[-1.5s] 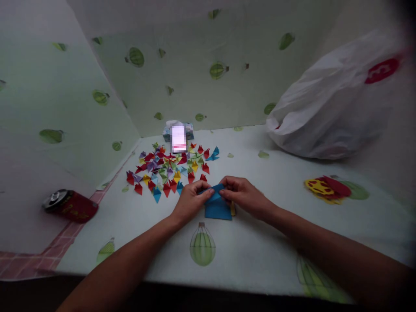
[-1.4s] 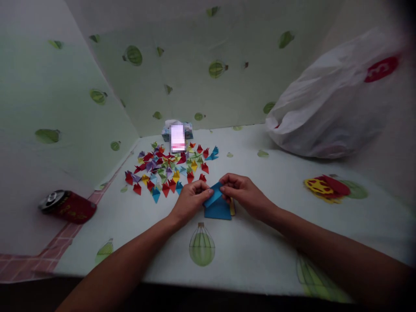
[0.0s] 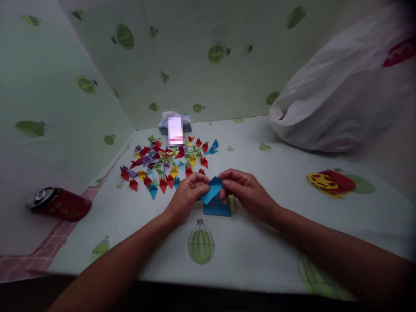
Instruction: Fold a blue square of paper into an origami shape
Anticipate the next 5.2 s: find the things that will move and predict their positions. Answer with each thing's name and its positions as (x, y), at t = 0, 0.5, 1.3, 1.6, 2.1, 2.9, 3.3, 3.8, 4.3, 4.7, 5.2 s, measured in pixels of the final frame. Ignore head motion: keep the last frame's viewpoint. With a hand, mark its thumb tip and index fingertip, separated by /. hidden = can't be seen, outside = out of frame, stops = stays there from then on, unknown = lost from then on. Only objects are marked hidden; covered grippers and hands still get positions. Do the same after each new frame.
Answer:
left hand: (212, 185)/(208, 183) (214, 183)/(209, 187) (212, 180)/(207, 193) (217, 186)/(213, 198) (217, 188)/(212, 192) (217, 187)/(209, 195) (218, 188)/(211, 197) (216, 188)/(210, 189) (217, 190)/(213, 198) (216, 187)/(214, 195) (215, 188)/(215, 190)
right hand: (221, 182)/(218, 182) (216, 183)/(224, 195) (218, 183)/(223, 195) (218, 191)/(218, 193) (218, 184)/(224, 194) (216, 184)/(224, 192) (217, 191)/(226, 195) (220, 186)/(223, 188) (218, 190)/(218, 187) stops

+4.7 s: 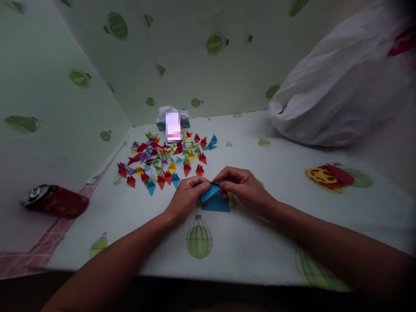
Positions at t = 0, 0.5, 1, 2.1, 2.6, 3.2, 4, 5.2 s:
left hand: (214, 182)/(212, 190) (213, 183)/(213, 186) (212, 182)/(211, 186) (212, 177)/(208, 186) (209, 177)/(207, 183) (211, 178)/(209, 187) (211, 182)/(211, 188) (210, 185)/(209, 184)
right hand: (218, 186)/(216, 184) (217, 184)/(218, 182) (220, 186)/(214, 188) (220, 185)/(216, 185) (217, 177)/(216, 185) (215, 183)/(217, 187) stops

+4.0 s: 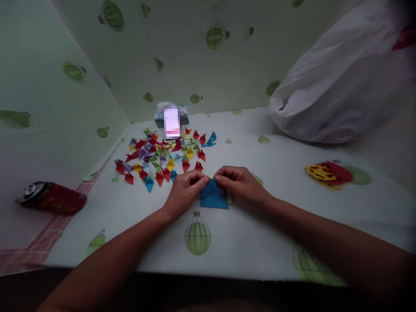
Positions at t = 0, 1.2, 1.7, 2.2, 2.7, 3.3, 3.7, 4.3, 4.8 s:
left hand: (210, 178)/(210, 185) (208, 182)/(208, 181) (208, 182)/(209, 181) (206, 183)/(207, 183) (212, 178)/(209, 185) (210, 176)/(206, 176) (211, 176)/(208, 183) stops
right hand: (214, 178)/(215, 185) (213, 178)/(219, 188) (214, 177)/(222, 189) (213, 181)/(219, 190) (215, 184)/(216, 187) (216, 181)/(215, 182) (217, 184)/(219, 187) stops

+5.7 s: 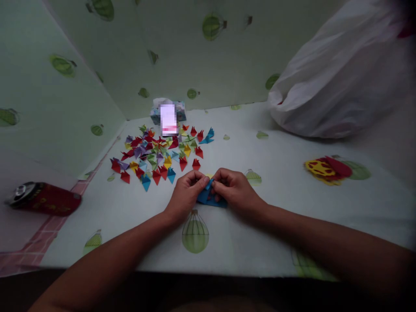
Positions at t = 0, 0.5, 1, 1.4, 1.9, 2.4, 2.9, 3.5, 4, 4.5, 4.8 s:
blue origami paper: (205, 191) (205, 191) (208, 182) (206, 182) (207, 183) (206, 184) (206, 186) (208, 188) (207, 180) (213, 179) (212, 181)
left hand: (211, 178)/(206, 184) (210, 177)/(205, 185) (207, 177)/(204, 171) (203, 175)/(202, 174) (206, 177)/(207, 174) (203, 178)/(206, 177) (208, 174)/(204, 175) (209, 179)/(208, 184) (204, 171)/(206, 168) (212, 182)/(208, 186) (209, 179)/(205, 178)
right hand: (212, 185)/(215, 188) (209, 180)/(212, 185) (214, 171)/(217, 179) (212, 173)/(218, 180) (212, 173)/(218, 181) (211, 174)/(217, 183) (212, 176)/(217, 184) (210, 178)/(216, 187) (212, 171)/(221, 180) (210, 176)/(214, 179) (211, 179)/(216, 181)

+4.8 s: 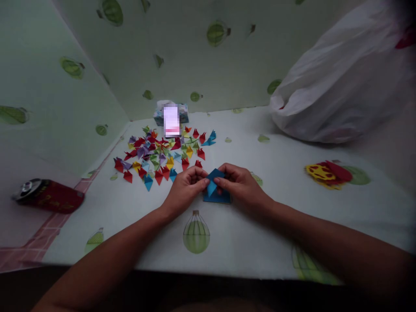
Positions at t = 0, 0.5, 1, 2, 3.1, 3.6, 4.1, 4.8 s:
right hand: (213, 180)/(218, 182) (225, 182)/(218, 180) (223, 181)/(216, 183) (219, 182)/(218, 183) (216, 182)/(217, 179) (216, 182)/(217, 181) (215, 185)/(217, 180) (218, 183)/(217, 182)

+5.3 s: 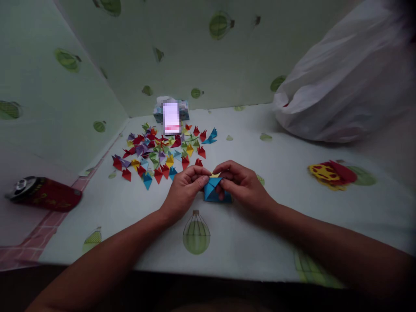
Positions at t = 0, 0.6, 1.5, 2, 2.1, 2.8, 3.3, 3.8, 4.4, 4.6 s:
left hand: (211, 177)/(209, 176) (212, 178)/(208, 175) (213, 181)/(210, 173) (210, 179)/(208, 176) (209, 179)/(208, 176) (215, 179)/(212, 178) (212, 175)/(205, 185) (212, 176)/(205, 186) (213, 175)/(210, 181) (214, 176)/(209, 182)
right hand: (219, 184)/(215, 176) (210, 178)/(221, 192) (216, 174)/(228, 192) (213, 180)/(224, 193) (213, 180)/(224, 195) (213, 180)/(226, 196) (220, 165)/(228, 184) (216, 171)/(218, 184) (216, 183)/(216, 179) (218, 181)/(215, 181)

